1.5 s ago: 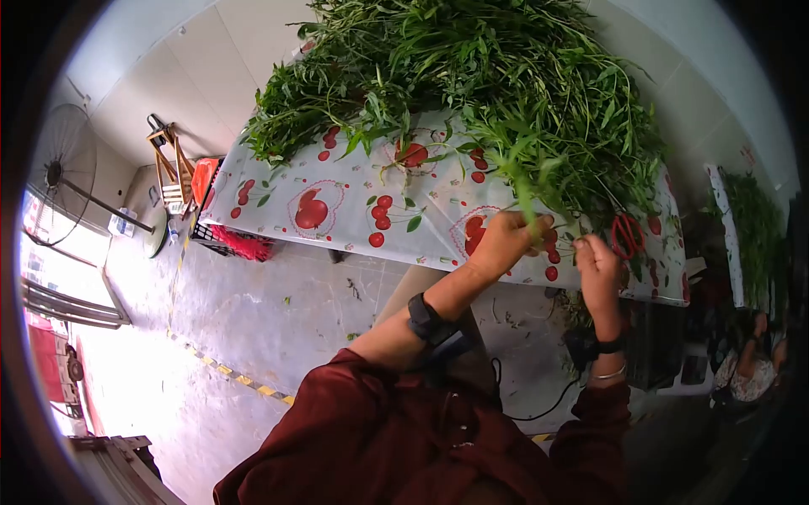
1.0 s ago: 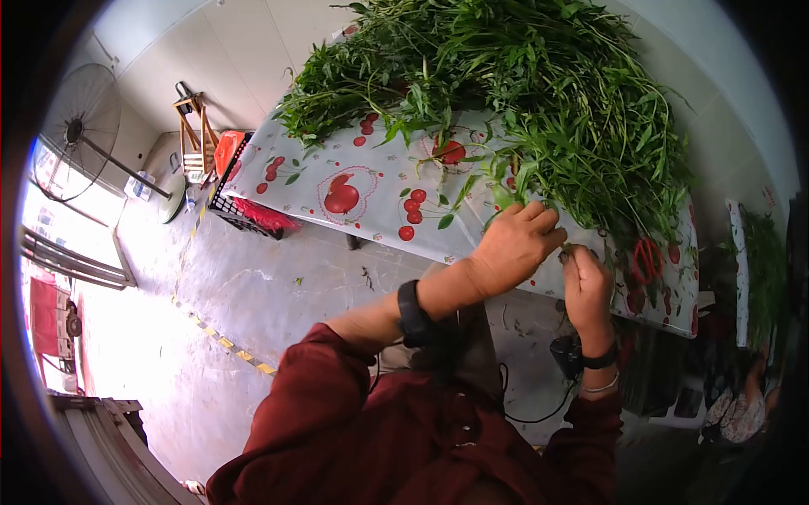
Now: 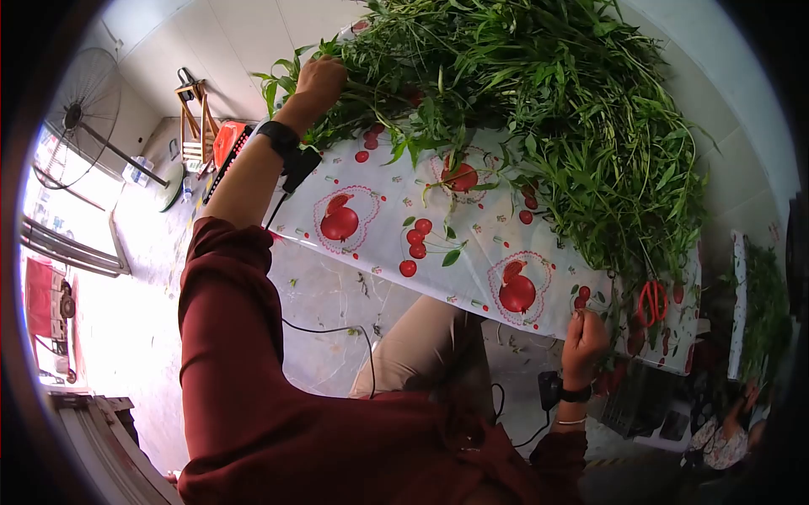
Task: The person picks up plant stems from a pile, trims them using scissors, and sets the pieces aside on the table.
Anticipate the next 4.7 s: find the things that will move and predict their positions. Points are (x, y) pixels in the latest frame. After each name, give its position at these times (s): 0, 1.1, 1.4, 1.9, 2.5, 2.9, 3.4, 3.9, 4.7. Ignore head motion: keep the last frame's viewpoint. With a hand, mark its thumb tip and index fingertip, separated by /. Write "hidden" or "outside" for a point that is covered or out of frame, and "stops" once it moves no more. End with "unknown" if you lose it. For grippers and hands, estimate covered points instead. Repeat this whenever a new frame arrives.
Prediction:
bunch of leafy green stems: (297, 73) (329, 77) hidden hidden hidden hidden hidden hidden hidden
left hand: (332, 83)/(337, 82) (369, 83)/(377, 78) (325, 97)/(325, 93) (331, 120)/(329, 113) (321, 104)/(322, 107) (305, 106)/(305, 117) (276, 109)/(286, 108) (276, 107)/(298, 98) (227, 148)/(237, 146)

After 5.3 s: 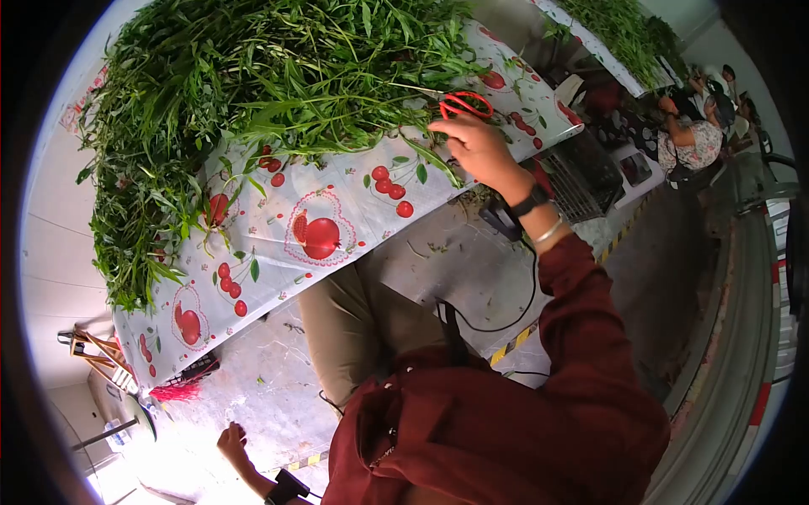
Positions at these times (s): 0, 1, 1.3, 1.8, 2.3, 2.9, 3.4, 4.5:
bunch of leafy green stems: hidden hidden hidden hidden hidden hidden (413, 44) (458, 45)
short stem scrap: (432, 158) (488, 155) (545, 172) hidden hidden hidden hidden hidden
left hand: (232, 423)/(237, 425) (377, 211)/(379, 182) (353, 200)/(350, 177) (347, 205)/(349, 187) (347, 206)/(344, 191) stops
right hand: (453, 138)/(440, 125) (510, 161)/(507, 152) (558, 178)/(558, 162) (550, 189)/(557, 195) (480, 110)/(478, 102) (385, 52)/(371, 44) (425, 63)/(427, 63) (514, 53)/(519, 68)

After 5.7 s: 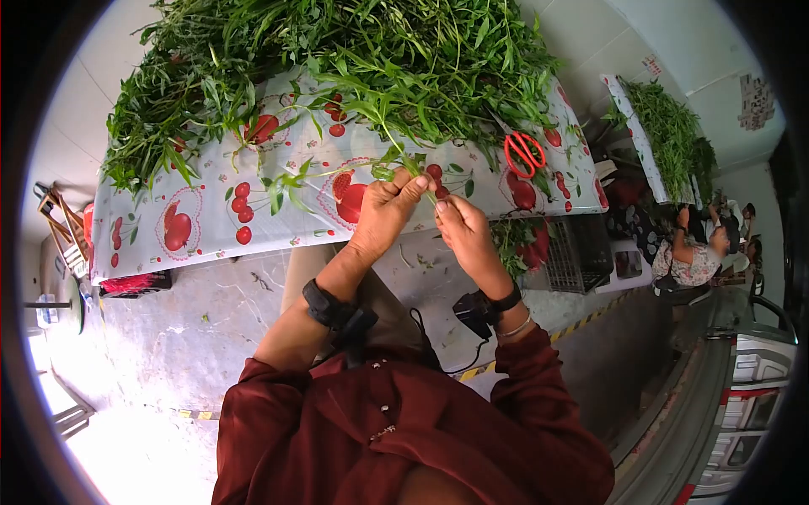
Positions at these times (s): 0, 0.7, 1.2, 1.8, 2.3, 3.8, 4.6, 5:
red-handled scissors: (520, 148) (520, 148) (520, 148) (520, 148) (520, 148) (514, 146) (511, 221) (556, 161)
bunch of leafy green stems: (397, 151) (367, 144) (361, 122) (356, 123) (357, 130) (354, 131) (362, 136) (355, 136)
leafy green stem: hidden hidden (450, 90) (417, 83) hidden hidden hidden hidden
left hand: (426, 179)/(432, 191) (386, 150)/(405, 157) (384, 149)/(402, 159) (388, 151)/(402, 157) (405, 160)/(415, 167) (397, 158)/(407, 162) (395, 150)/(406, 153) (383, 150)/(393, 144)
right hand: (438, 203)/(443, 223) (523, 251)/(528, 251) (485, 128)/(483, 112) (466, 123)/(458, 124) (416, 172)/(416, 173) (525, 162)/(529, 144) (495, 236)/(502, 224) (530, 162)/(542, 166)

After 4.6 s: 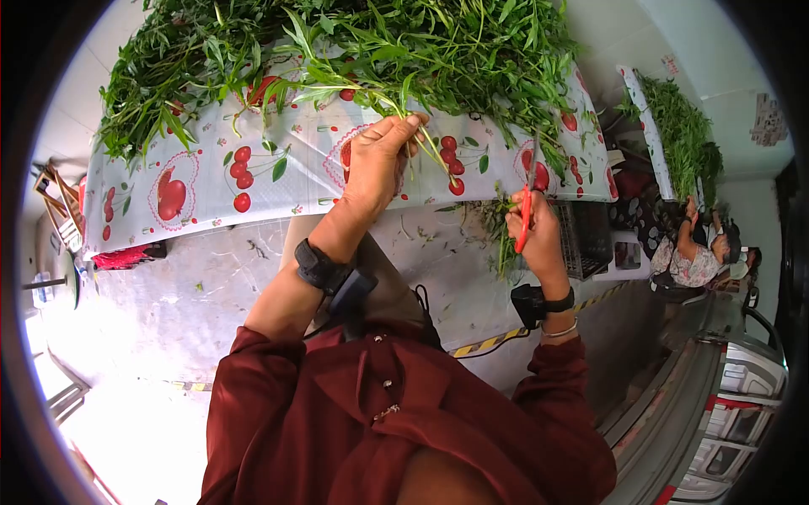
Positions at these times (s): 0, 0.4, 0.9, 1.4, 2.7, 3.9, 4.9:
red-handled scissors: (527, 202) (586, 148) (529, 203) (490, 220) (510, 185) (509, 147) (509, 147)
bunch of leafy green stems: (377, 101) (369, 100) (374, 99) (368, 100) (358, 94) (350, 80) (355, 78)
leafy green stem: hidden hidden hidden hidden hidden (439, 36) (378, 11)
left hand: (412, 118)/(423, 123) (399, 117)/(409, 111) (403, 115)/(415, 115) (405, 114)/(418, 117) (410, 121)/(420, 126) (400, 112)/(407, 113) (418, 125)/(422, 115)
right hand: (508, 215)/(516, 204) (551, 144)/(562, 150) (489, 213)/(519, 201) (480, 233)/(500, 220) (508, 195)/(520, 185) (497, 69)/(498, 63) (399, 83)/(399, 88)

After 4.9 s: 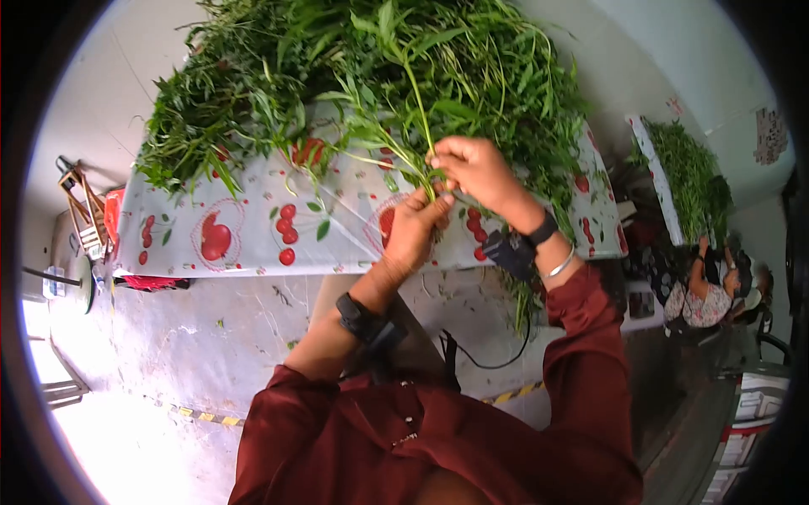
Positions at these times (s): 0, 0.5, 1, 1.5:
leafy green stem: (416, 91) (407, 111) hidden hidden
left hand: (449, 198)/(452, 188) (432, 186)/(444, 179) stops
right hand: (434, 161)/(433, 164) (444, 170)/(443, 172) (443, 184)/(443, 188) (462, 202)/(458, 189)

